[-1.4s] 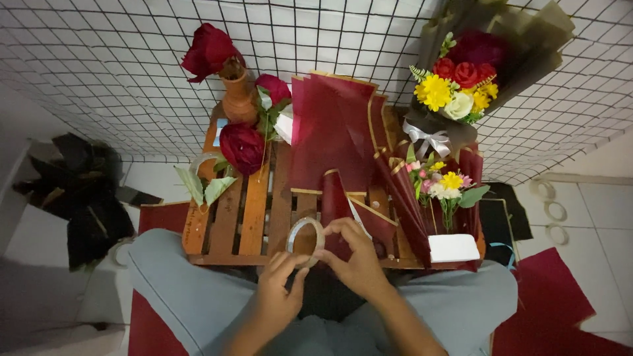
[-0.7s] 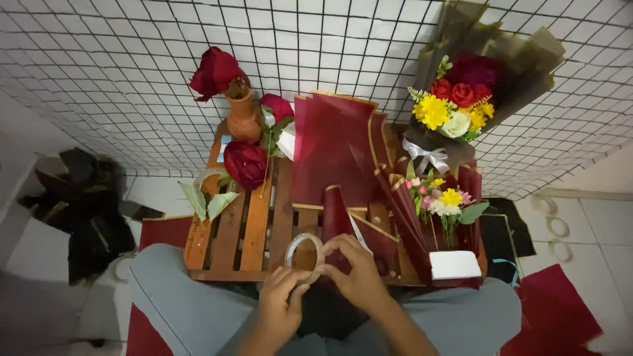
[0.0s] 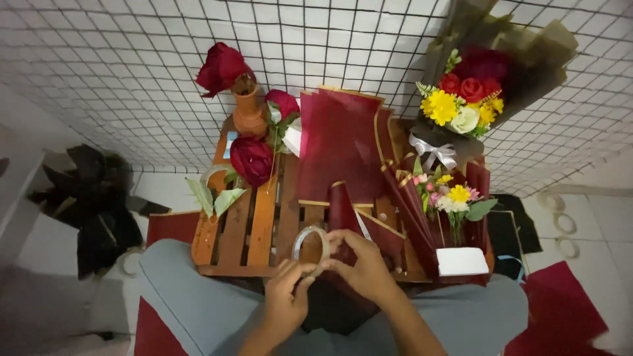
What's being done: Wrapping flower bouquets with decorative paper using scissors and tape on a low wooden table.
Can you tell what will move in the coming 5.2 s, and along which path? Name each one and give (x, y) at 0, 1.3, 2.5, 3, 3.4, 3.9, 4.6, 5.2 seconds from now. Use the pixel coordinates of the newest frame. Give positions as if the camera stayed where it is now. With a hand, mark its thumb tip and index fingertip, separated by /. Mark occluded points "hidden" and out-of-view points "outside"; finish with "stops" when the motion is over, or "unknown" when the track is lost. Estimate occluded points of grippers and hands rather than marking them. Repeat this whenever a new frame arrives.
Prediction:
roll of clear tape: (312, 250) (309, 259) (311, 264) (311, 260) (307, 264) (304, 261) (296, 274) (281, 299)
left hand: (310, 281)/(315, 271) (313, 291)/(318, 281) (309, 293)/(314, 282) (305, 292)/(312, 280) (303, 292)/(311, 278) (300, 287)/(307, 275) (301, 288)/(298, 260) (283, 281)/(287, 275)
right hand: (324, 268)/(328, 241) (327, 269)/(324, 261) (333, 265)/(327, 256) (329, 260)/(329, 255) (323, 255)/(321, 250) (320, 249)/(319, 247) (308, 255)/(307, 255) (292, 248)/(292, 247)

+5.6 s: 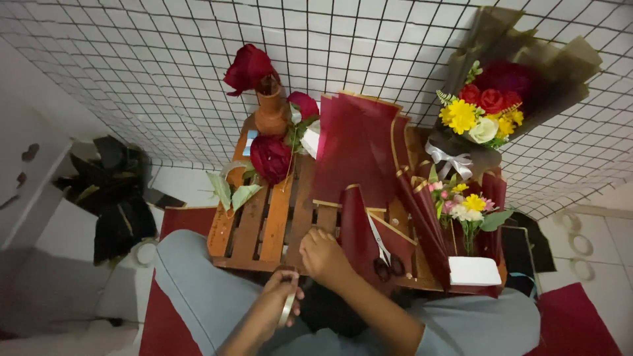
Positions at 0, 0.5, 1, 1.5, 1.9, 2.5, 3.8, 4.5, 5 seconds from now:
roll of clear tape: (288, 307) (288, 310) (287, 313) (287, 315) (288, 315) (284, 321) stops
left hand: (292, 284)/(298, 275) (292, 287)/(300, 283) (292, 290)/(296, 284) (293, 287)/(296, 285) (293, 288)/(297, 285) (295, 296)/(299, 290) (294, 299)/(299, 297) (294, 297)/(298, 295) (288, 292)/(297, 288)
right hand: (302, 249)/(302, 247) (298, 253)/(299, 250) (299, 255)/(298, 253) (300, 253)/(299, 251) (338, 267)/(322, 252) (380, 287)/(383, 273) (308, 283)/(304, 259) (306, 288)/(302, 261) (297, 272)/(293, 265)

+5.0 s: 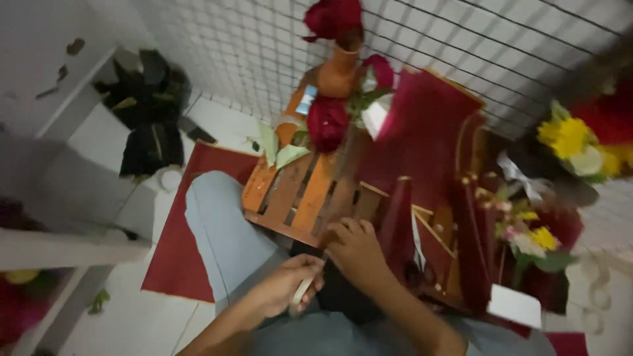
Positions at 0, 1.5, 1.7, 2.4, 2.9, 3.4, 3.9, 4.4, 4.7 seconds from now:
roll of clear tape: (301, 293) (257, 266) (259, 265) (264, 270) (271, 283) (298, 284) (357, 274) (365, 288) (360, 288)
bunch of pink lilies and greenery: hidden (402, 176) (402, 176) (402, 176) (402, 176) (402, 176) (402, 176) (571, 240) (570, 235)
left hand: (314, 267)/(323, 265) (258, 232)/(264, 233) (258, 233)/(264, 232) (263, 238)/(272, 239) (274, 247)/(284, 248) (307, 251)/(313, 247) (376, 254)/(379, 241) (385, 265)/(387, 257) (381, 264)/(383, 256)
right hand: (329, 250)/(327, 242) (263, 220)/(251, 199) (270, 210)/(249, 197) (295, 224)/(285, 212) (314, 250)/(308, 231) (327, 264)/(322, 244) (448, 287)/(508, 288) (510, 286)/(586, 280) (529, 291)/(575, 271)

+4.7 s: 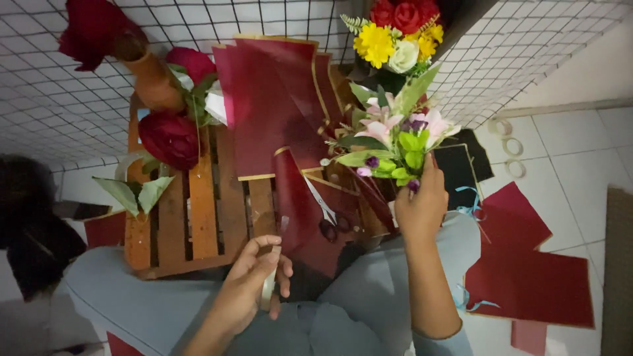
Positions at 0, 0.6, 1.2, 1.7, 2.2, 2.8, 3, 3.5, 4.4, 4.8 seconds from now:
roll of clear tape: (268, 284) (220, 313) (206, 326) (215, 321) (217, 324) (226, 345) (227, 343) (223, 341) (237, 334) (234, 336)
bunch of pink lilies and greenery: (396, 133) (254, 128) (175, 133) (152, 137) (160, 155) stops
left hand: (273, 252)/(281, 239) (220, 277)/(232, 260) (205, 287)/(218, 271) (215, 284)/(228, 269) (220, 290)/(228, 269) (235, 314)/(241, 297) (235, 314)/(240, 295) (233, 316)/(237, 294) (237, 311)/(247, 297) (235, 311)/(241, 294)
right hand: (411, 190)/(429, 154) (334, 192)/(328, 141) (191, 192)/(209, 157) (181, 187)/(179, 152) (258, 214)/(253, 213) (247, 257)/(247, 255) (250, 256)/(251, 253) (239, 270)/(241, 271) (226, 261)/(231, 264) (238, 260)/(237, 262)

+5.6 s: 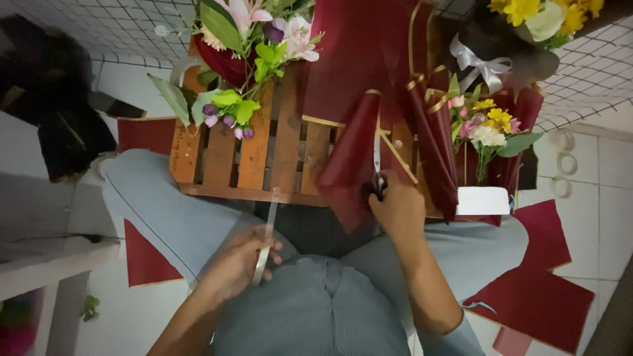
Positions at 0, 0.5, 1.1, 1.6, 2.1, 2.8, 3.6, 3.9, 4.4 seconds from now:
roll of clear tape: (261, 263) (265, 259) (267, 262) (247, 272) (184, 154) (203, 155) stops
black-handled scissors: (377, 176) (400, 187) (307, 240) (293, 246) (276, 149) (274, 142) stops
small maroon gold-edged wrapping paper: (361, 160) (361, 160) (361, 160) (361, 160) (361, 160) (361, 160) (361, 160) (375, 165) (373, 169)
left hand: (267, 240)/(274, 227) (267, 234)/(273, 225) (270, 236)/(275, 230) (253, 251)/(259, 234) (222, 159)/(202, 127) (236, 186)/(243, 170) (268, 185)/(281, 176) (339, 194)/(361, 161) (342, 192)/(371, 165)
right hand: (377, 197)/(385, 176) (405, 213)/(408, 190) (321, 248)/(312, 245) (314, 256)/(299, 247) (282, 166)/(289, 161) (289, 205)/(272, 186) (302, 206)/(303, 204) (406, 225)/(393, 206) (402, 222)/(380, 214)

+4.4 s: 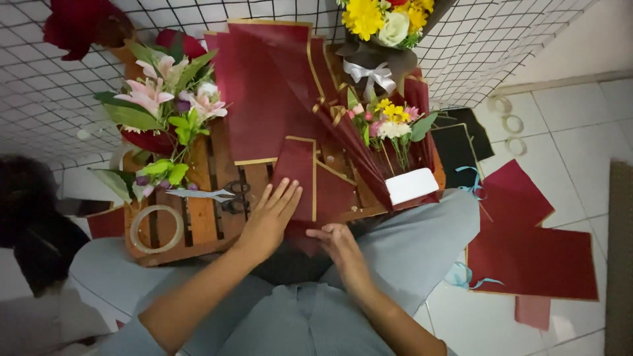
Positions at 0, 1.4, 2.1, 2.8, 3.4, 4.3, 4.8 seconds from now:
small maroon gold-edged wrapping paper: (310, 191) (292, 197) (288, 187) stops
left hand: (284, 220)/(300, 188) (242, 229)/(230, 193) (283, 217)/(285, 189) (276, 202)/(275, 189) (273, 215)/(277, 211) (268, 223)/(275, 211) (268, 228)/(275, 213)
right hand: (341, 230)/(323, 230) (333, 222)/(333, 220) (306, 230)/(307, 221) (297, 200)/(285, 202) (290, 189)/(279, 198) (286, 188)/(283, 192) (286, 191)/(279, 190)

